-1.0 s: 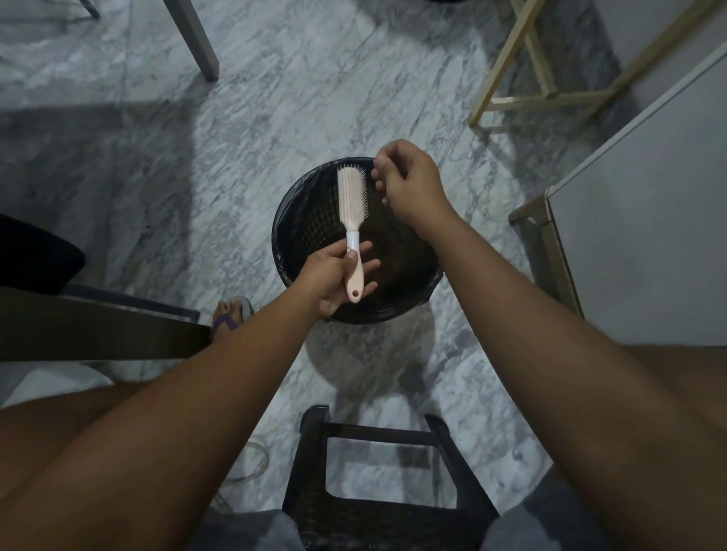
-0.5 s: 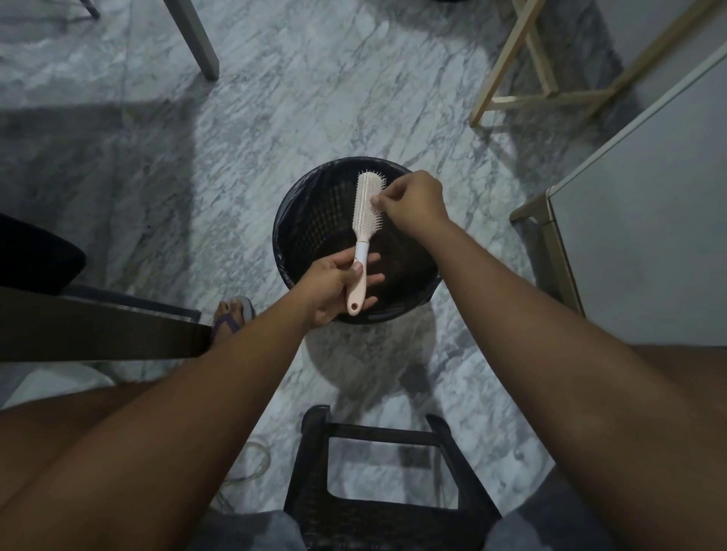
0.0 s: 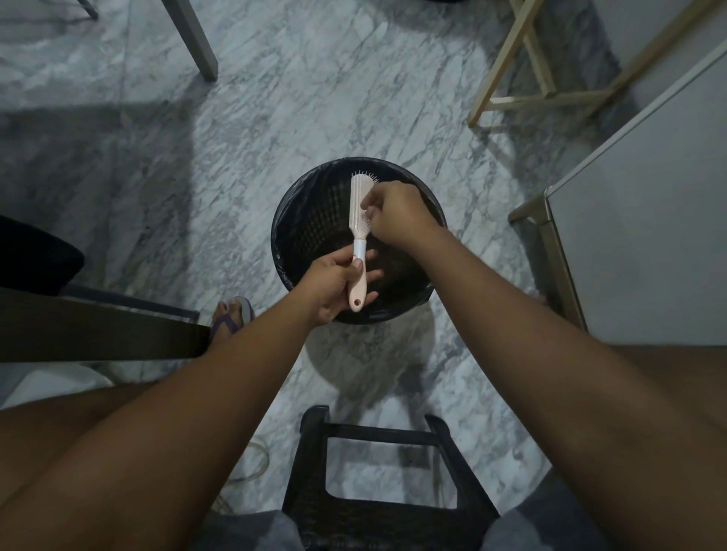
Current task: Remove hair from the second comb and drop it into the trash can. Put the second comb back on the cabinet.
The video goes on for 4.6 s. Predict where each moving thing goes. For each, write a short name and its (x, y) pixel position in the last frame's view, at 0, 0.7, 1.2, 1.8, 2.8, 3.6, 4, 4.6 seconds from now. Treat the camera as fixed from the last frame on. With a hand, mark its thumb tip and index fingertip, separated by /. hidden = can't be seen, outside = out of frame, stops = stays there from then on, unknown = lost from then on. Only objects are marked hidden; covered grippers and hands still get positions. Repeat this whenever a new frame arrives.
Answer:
pink hairbrush: (360, 239) (358, 235) (358, 237) (360, 240) (373, 252) (350, 244) (372, 222) outside
left hand: (362, 265)/(371, 248) (362, 262)/(370, 245) (360, 264)/(370, 246) (361, 269)/(371, 249) (366, 278)/(377, 258) (350, 264)/(357, 256) (371, 245)/(376, 239) outside
right hand: (370, 210)/(365, 209) (401, 175)/(388, 180) (388, 173)/(386, 188) (386, 179)/(388, 186) (380, 179)/(391, 180) (396, 205)/(408, 198) (425, 167)/(435, 167) unknown

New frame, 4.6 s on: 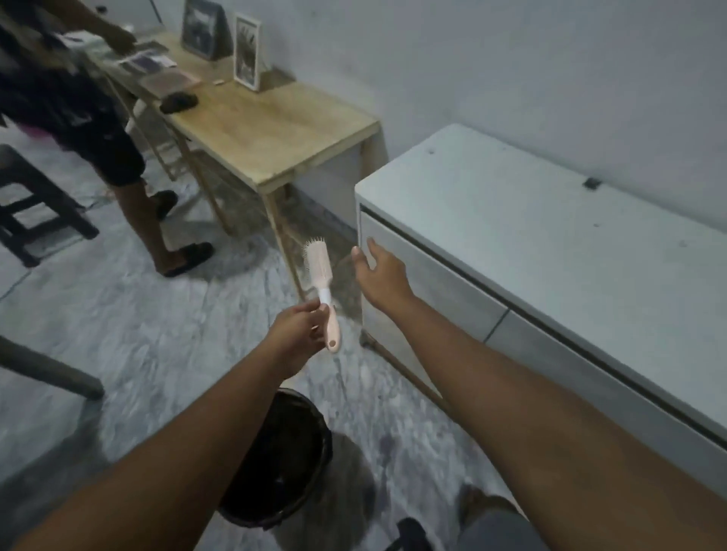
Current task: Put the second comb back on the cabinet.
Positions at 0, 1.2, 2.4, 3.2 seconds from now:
pink hairbrush: (324, 292) outside outside outside
left hand: (326, 311)/(329, 306) outside outside outside/(724, 290)
right hand: (354, 248)/(368, 240) outside outside outside

